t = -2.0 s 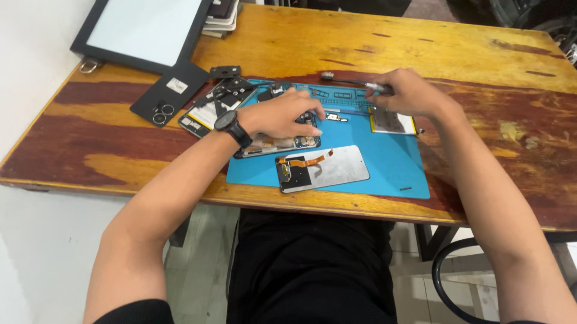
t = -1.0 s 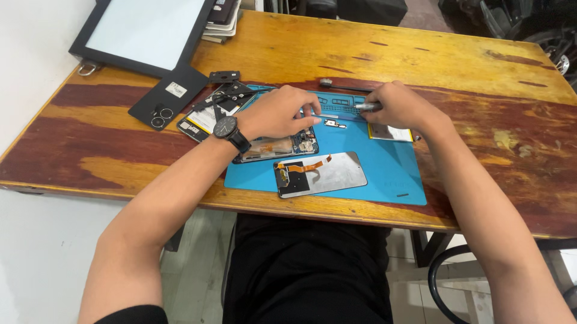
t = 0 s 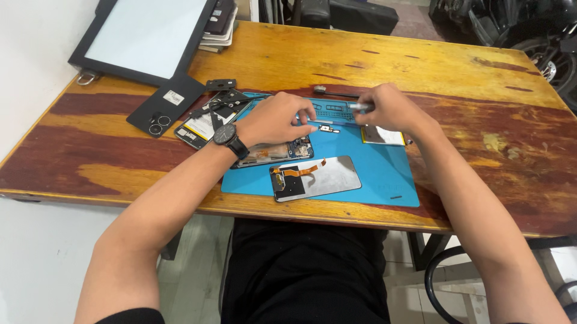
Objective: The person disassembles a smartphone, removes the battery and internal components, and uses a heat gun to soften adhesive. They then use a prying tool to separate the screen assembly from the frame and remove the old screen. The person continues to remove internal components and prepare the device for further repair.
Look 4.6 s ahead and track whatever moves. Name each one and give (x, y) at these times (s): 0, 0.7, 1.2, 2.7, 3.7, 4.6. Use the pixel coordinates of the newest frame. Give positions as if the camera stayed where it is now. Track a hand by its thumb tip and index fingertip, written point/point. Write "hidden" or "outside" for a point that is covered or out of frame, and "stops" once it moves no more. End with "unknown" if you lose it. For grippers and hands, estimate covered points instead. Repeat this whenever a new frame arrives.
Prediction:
silver precision screwdriver: (362, 107) (349, 97) (346, 94) (334, 105) (365, 82) (352, 95)
left hand: (313, 131)/(311, 120) (331, 117)/(332, 108) (325, 103)/(317, 96) (299, 82)/(299, 91) (309, 112)/(307, 111) (311, 111)/(310, 110)
right hand: (360, 121)/(358, 112) (336, 109)/(335, 114) (340, 103)/(331, 103) (326, 108)/(321, 84) (348, 89)/(353, 77) (340, 106)/(346, 91)

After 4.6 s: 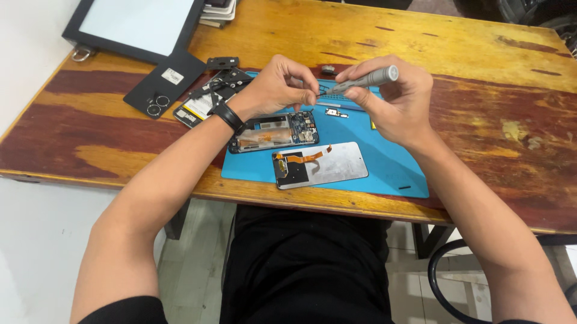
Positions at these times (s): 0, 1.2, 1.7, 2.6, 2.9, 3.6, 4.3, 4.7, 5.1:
silver precision screwdriver: (361, 81) (368, 82) (358, 81) (328, 97) (327, 97) (318, 100) stops
left hand: (316, 98)/(315, 97) (317, 99)/(317, 98) (323, 111)/(321, 106) (317, 149)/(309, 135) (318, 151)/(309, 137) (305, 85)/(313, 97) (305, 85)/(315, 98) (311, 92)/(298, 103) (309, 87)/(294, 96)
right hand: (347, 93)/(354, 76) (345, 94)/(352, 79) (341, 89)/(352, 62) (319, 110)/(334, 74) (318, 112)/(333, 74) (323, 111)/(322, 77) (322, 109)/(317, 78) (320, 113)/(315, 77) (320, 108)/(319, 75)

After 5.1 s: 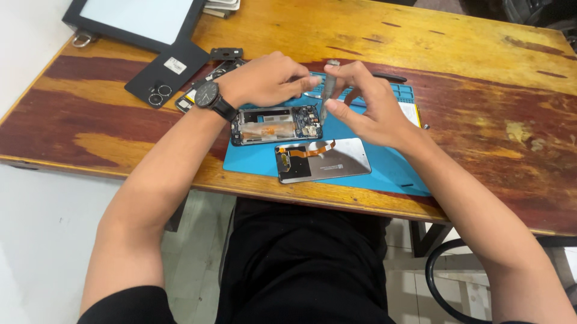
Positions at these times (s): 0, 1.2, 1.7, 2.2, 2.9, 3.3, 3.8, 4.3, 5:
silver precision screwdriver: (328, 94) (364, 74) (338, 86) (354, 113) (360, 131) stops
phone mid-frame chassis: (277, 125) (243, 27) (250, 26) (301, 110) (295, 61) (288, 76) (301, 85) (317, 88) (322, 93)
blue-handled metal pry tool: (341, 101) (341, 101) (341, 101) (343, 102) (345, 102) (361, 89) (374, 81) (335, 82) (334, 86)
left hand: (317, 82)/(299, 91) outside outside (315, 107)/(326, 77) (279, 21)/(310, 24) (255, 5)/(316, 22) (270, 19)/(332, 40) (293, 44)/(340, 49) (307, 58)/(346, 53)
right hand: (328, 104)/(328, 70) (358, 73)/(377, 41) (342, 107)/(321, 89) (361, 122)/(344, 102) (354, 109)/(354, 103) (357, 97)/(356, 87) (366, 82)/(359, 72) (330, 96)/(324, 80) (330, 97)/(322, 82)

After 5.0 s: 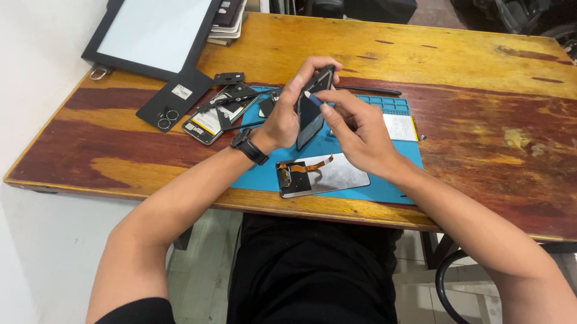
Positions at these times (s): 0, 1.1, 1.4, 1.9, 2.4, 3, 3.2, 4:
phone mid-frame chassis: (313, 108) (314, 107) (314, 107) (310, 116) (317, 125) (318, 124) (317, 122) (312, 110)
blue-handled metal pry tool: (318, 103) (312, 99) (315, 97) (321, 90) (328, 91) (320, 91) (316, 92) (313, 112)
left hand: (297, 77)/(335, 70) (301, 75)/(339, 69) (301, 75)/(340, 69) (289, 57)/(336, 70) (301, 63)/(332, 84) (300, 65)/(338, 78) stops
right hand: (323, 111)/(315, 97) (324, 107)/(318, 102) (327, 106)/(320, 100) (326, 109)/(319, 85) (328, 106)/(319, 85) (327, 106)/(317, 85) (327, 110)/(319, 85) (320, 119)/(308, 95)

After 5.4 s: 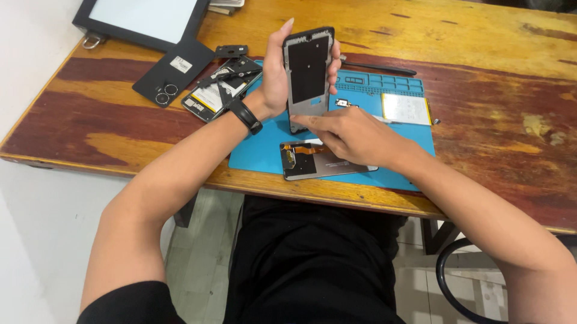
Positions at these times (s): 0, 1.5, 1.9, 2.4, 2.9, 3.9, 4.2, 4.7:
blue-handled metal pry tool: (314, 128) (321, 137) (349, 124) (352, 119) (354, 118) (331, 131) (345, 124) (346, 123)
left hand: (287, 19)/(337, 55) (292, 21)/(341, 60) (300, 26)/(345, 64) (300, 28)/(344, 62) (302, 30)/(347, 66) (300, 28)/(347, 65) (302, 32)/(348, 69) (304, 32)/(348, 69)
right hand: (322, 135)/(293, 116) (329, 140)/(305, 131) (344, 135)/(333, 128) (348, 130)/(338, 123) (348, 128)/(339, 121) (335, 136)/(317, 129) (337, 130)/(325, 127) (341, 130)/(328, 125)

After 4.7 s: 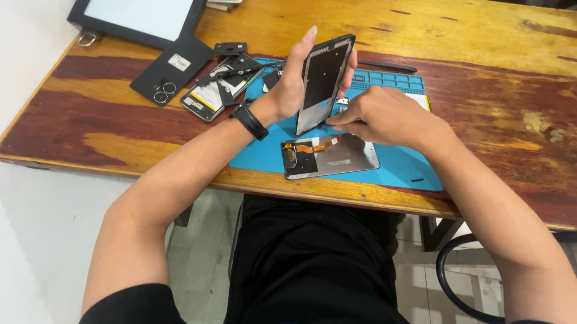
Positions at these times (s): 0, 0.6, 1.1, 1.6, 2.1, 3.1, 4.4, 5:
phone mid-frame chassis: (323, 85) (324, 84) (324, 86) (324, 86) (322, 83) (320, 84) (314, 77) (338, 50)
blue-handled metal pry tool: (350, 123) (351, 123) (351, 124) (351, 124) (345, 125) (324, 137) (331, 129) (357, 82)
left hand: (309, 31)/(353, 68) (310, 32)/(355, 68) (310, 32)/(353, 69) (308, 32)/(353, 67) (307, 29)/(353, 65) (301, 28)/(349, 66) (291, 17)/(340, 48) (344, 65)/(342, 30)
right hand: (345, 130)/(331, 125) (343, 130)/(330, 124) (343, 129)/(332, 123) (343, 129)/(330, 124) (336, 128)/(326, 126) (333, 142)/(313, 134) (320, 133)/(310, 125) (349, 88)/(354, 78)

